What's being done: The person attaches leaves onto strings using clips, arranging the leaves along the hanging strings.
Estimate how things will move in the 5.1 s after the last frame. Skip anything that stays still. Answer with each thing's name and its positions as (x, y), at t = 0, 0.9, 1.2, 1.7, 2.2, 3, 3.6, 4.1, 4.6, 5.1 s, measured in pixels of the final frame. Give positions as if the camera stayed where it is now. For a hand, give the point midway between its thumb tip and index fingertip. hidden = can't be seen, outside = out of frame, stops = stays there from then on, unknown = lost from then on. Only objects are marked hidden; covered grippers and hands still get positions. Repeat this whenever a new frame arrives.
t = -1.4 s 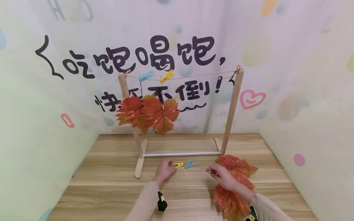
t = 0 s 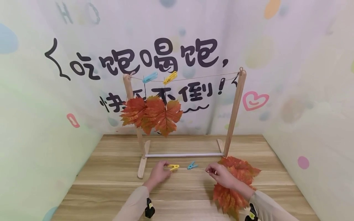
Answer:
red-orange maple leaf: (231, 196) (226, 179) (226, 173) (226, 161) (223, 147) (214, 133) (204, 123) (198, 121) stops
yellow clothespin: (174, 167) (163, 158) (161, 156) (160, 152) (158, 151) (157, 150) (156, 149) (157, 149) (164, 143) (171, 122)
left hand: (170, 168) (159, 157) (159, 155) (159, 151) (157, 150) (155, 149) (155, 148) (155, 147) (161, 142) (167, 120)
right hand: (206, 172) (203, 157) (202, 151) (204, 136) (203, 123) (198, 104) (195, 89) (192, 87) stops

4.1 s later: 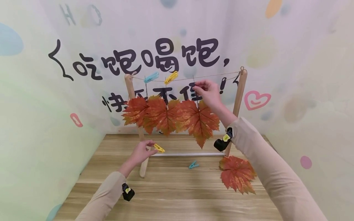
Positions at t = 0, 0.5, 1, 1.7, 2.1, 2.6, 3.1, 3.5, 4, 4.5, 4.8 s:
red-orange maple leaf: (199, 120) (197, 119) (198, 118) (197, 117) (196, 117) (196, 115) stops
yellow clothespin: (159, 148) (165, 143) (172, 121) (178, 81) (182, 69) (186, 72) (188, 73) (189, 74) stops
left hand: (157, 147) (162, 141) (168, 120) (175, 81) (179, 68) (181, 69) (183, 70) (185, 71) stops

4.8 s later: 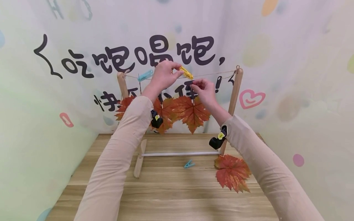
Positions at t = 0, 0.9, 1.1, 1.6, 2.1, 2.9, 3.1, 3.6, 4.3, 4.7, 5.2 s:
left hand: (182, 69) (180, 68) (179, 69) (176, 82) (174, 102) (175, 127) (176, 132) (176, 143) (174, 155) (175, 160) (180, 160)
right hand: (191, 84) (192, 86) (195, 87) (207, 94) (211, 110) (208, 143) (208, 149) (208, 159) (204, 167) stops

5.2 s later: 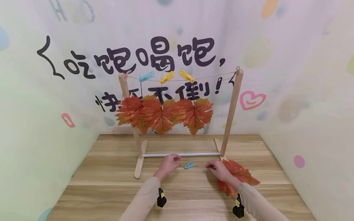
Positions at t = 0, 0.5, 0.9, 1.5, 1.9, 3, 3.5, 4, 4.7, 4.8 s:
red-orange maple leaf: (236, 176) (235, 179) (234, 180) (235, 181) (235, 181) (233, 180) (232, 179) (231, 175) (228, 163) (227, 162)
blue clothespin: (189, 166) (190, 165) (189, 165) (187, 168) (178, 174) (177, 174) (178, 170) (176, 169) (174, 167) (173, 167)
left hand: (181, 161) (187, 164) (189, 167) (186, 170) (177, 176) (181, 176) (181, 172) (179, 168) (174, 165) (173, 165)
right hand: (206, 168) (205, 169) (205, 170) (204, 171) (205, 170) (203, 169) (203, 168) (205, 162) (209, 145) (209, 142)

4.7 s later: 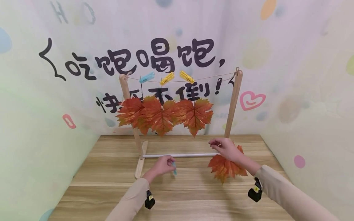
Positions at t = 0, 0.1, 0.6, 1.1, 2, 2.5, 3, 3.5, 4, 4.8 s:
red-orange maple leaf: (228, 163) (227, 162) (222, 150) (221, 139) (222, 126) (220, 120) (222, 117) (222, 115) stops
blue clothespin: (174, 168) (174, 168) (173, 168) (173, 164) (176, 154) (177, 146) (179, 126) (190, 106) (199, 82) (202, 70)
left hand: (175, 165) (174, 165) (173, 166) (172, 161) (175, 151) (175, 143) (179, 124) (189, 104) (196, 81) (198, 69)
right hand: (209, 145) (209, 143) (209, 128) (211, 115) (213, 98) (213, 91) (215, 86) (215, 84) stops

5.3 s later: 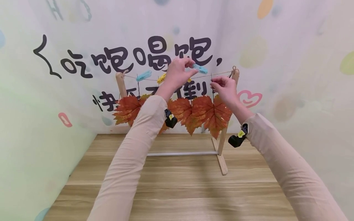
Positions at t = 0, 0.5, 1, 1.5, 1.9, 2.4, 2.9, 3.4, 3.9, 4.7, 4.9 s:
blue clothespin: (201, 69) (204, 72) (205, 72) stops
left hand: (196, 68) (198, 69) (200, 70) (200, 70) (202, 70) (203, 70) (203, 71) (203, 71) (201, 71) (194, 70) (194, 75)
right hand: (210, 82) (210, 81) (210, 81) (210, 82) (211, 82) (211, 82) (211, 82) (211, 82) (211, 82) (216, 85) (215, 87)

